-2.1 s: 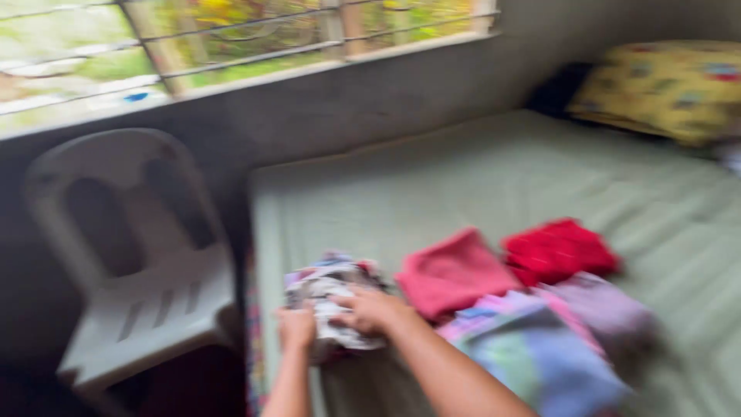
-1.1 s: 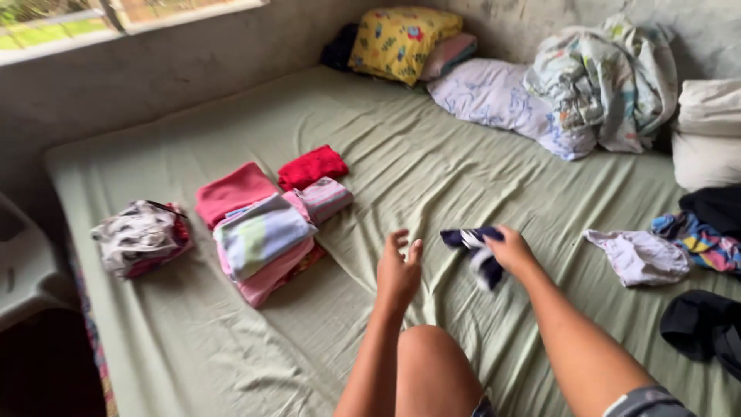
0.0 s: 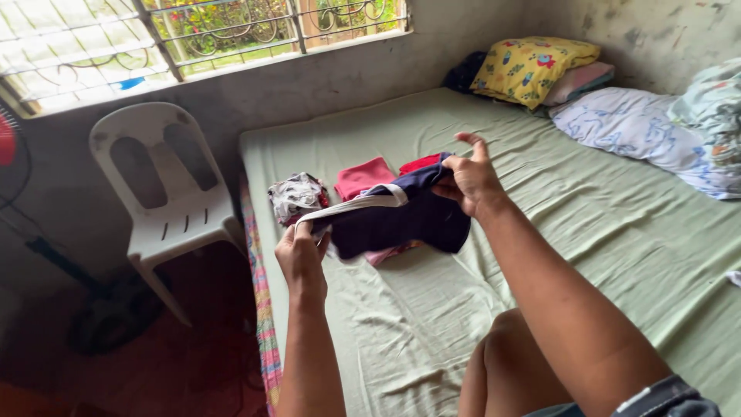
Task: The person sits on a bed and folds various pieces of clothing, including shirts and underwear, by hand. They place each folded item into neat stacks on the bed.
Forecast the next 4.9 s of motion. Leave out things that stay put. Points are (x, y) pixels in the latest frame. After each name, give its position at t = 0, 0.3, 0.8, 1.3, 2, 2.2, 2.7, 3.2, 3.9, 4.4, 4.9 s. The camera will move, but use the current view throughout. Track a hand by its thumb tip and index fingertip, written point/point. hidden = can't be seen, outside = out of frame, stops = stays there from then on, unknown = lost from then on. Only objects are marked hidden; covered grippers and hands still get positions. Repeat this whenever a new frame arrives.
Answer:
navy tank top with white trim: (394, 220) (413, 225) (351, 271) (383, 231) (409, 264) (396, 260) (371, 266) (375, 279) (359, 252) (371, 259) (366, 285)
left hand: (305, 219)/(316, 217) (363, 262)/(356, 282) (265, 200)/(281, 197) (278, 178)/(300, 180) (340, 220)/(342, 222) (388, 230)/(374, 209) (351, 213)/(365, 217) (370, 230)/(368, 225) (326, 225)/(332, 225) (322, 255)/(317, 244) (365, 218)/(367, 237)
right hand: (444, 162)/(453, 143) (430, 151)/(427, 145) (436, 248)/(439, 247) (432, 182)/(429, 189) (390, 192)/(391, 188) (366, 183)/(375, 182) (368, 222)/(364, 220) (369, 222)/(369, 233) (373, 206)/(366, 216) (439, 189)/(429, 183) (367, 237)/(357, 229)

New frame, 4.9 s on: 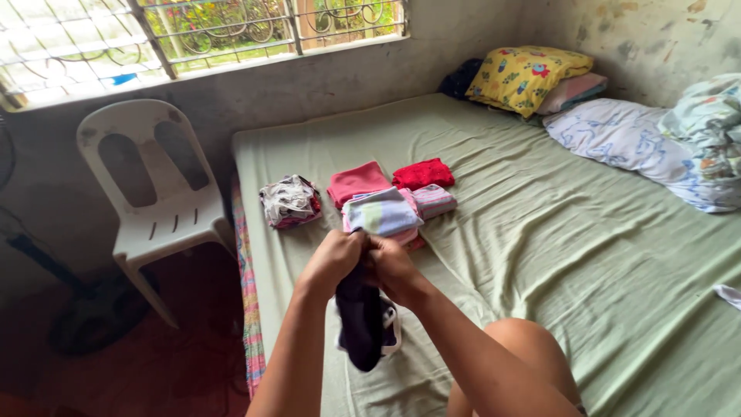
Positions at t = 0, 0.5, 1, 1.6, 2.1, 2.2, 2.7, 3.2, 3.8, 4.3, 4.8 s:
navy tank top with white trim: (362, 310) (358, 279) (352, 248) (365, 275) (320, 218) (324, 216) (330, 260) (338, 219) (330, 254) (356, 320) (362, 338)
left hand: (363, 237)/(364, 257) (306, 180)/(308, 200) (254, 282)/(264, 288) (314, 223)/(317, 222) (256, 213)/(224, 223) (231, 219)/(223, 233) (203, 209)/(213, 205) (201, 220)/(200, 216) (218, 218)/(239, 199) (297, 376)/(284, 382) (309, 321)/(290, 327)
right hand: (365, 257)/(354, 248) (347, 287)/(335, 282) (430, 174)/(430, 179) (381, 240)/(375, 233) (401, 154)/(388, 147) (392, 159)/(377, 151) (423, 200)/(420, 207) (434, 172)/(431, 166) (425, 188)/(399, 176) (423, 285)/(420, 284) (403, 300)/(420, 296)

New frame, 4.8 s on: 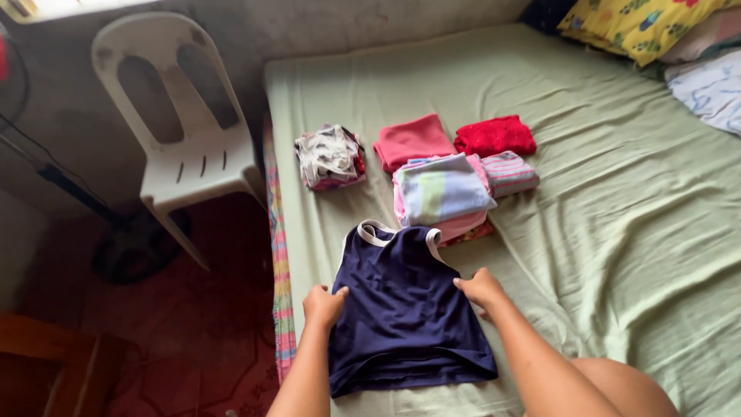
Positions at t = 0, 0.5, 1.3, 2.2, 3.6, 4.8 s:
navy tank top with white trim: (404, 315) (404, 301) (427, 119) (489, 166) (334, 150) hidden
left hand: (347, 290)/(326, 292) (325, 273)/(329, 271) (294, 84)/(286, 92) (476, 136)/(447, 119) (334, 177)/(328, 163) outside/(723, 355)
right hand: (455, 280)/(475, 277) (470, 261)/(473, 259) (549, 60)/(549, 61) (492, 92)/(455, 111) (350, 191)/(341, 172) outside

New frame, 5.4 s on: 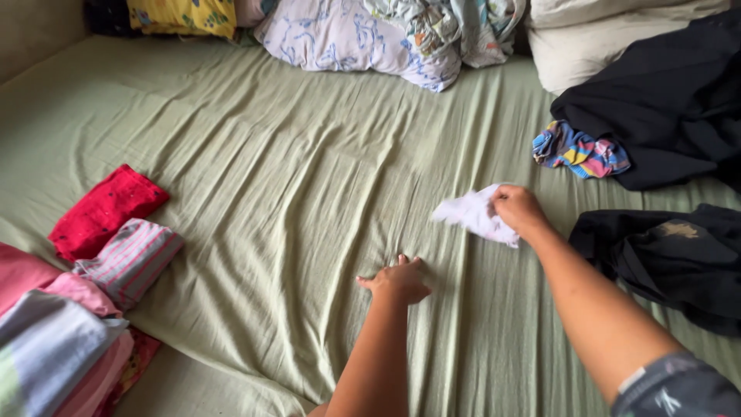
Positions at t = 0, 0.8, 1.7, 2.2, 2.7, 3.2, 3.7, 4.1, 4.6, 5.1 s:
pale pink printed underwear: (480, 215) (320, 219) outside outside outside outside outside outside outside outside
left hand: (427, 295)/(418, 257) (269, 257)/(286, 254) outside outside outside outside outside outside outside outside
right hand: (497, 203)/(501, 200) (317, 209)/(318, 185) outside outside outside outside outside outside (111, 416)/(121, 402) (159, 404)/(162, 382)

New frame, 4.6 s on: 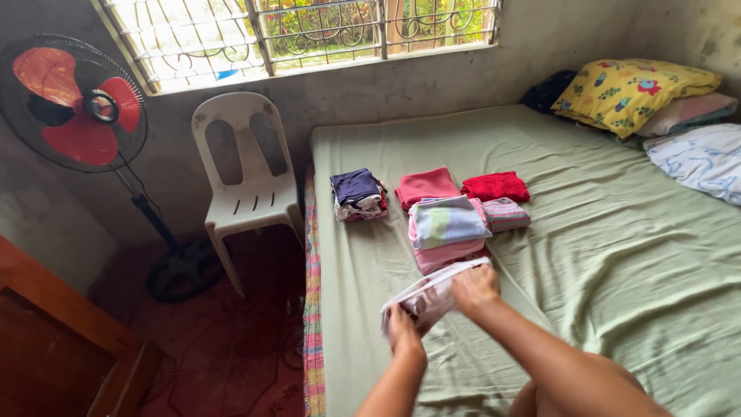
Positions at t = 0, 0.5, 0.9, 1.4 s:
pale pink printed underwear: (431, 295) (426, 291) (418, 297) (447, 324)
left hand: (394, 347)/(410, 317) (377, 357)/(373, 322) (374, 352)/(367, 322) (398, 303)/(389, 299)
right hand: (460, 293)/(461, 293) (474, 311)/(478, 303) (467, 334)/(474, 318) (467, 320)/(478, 308)

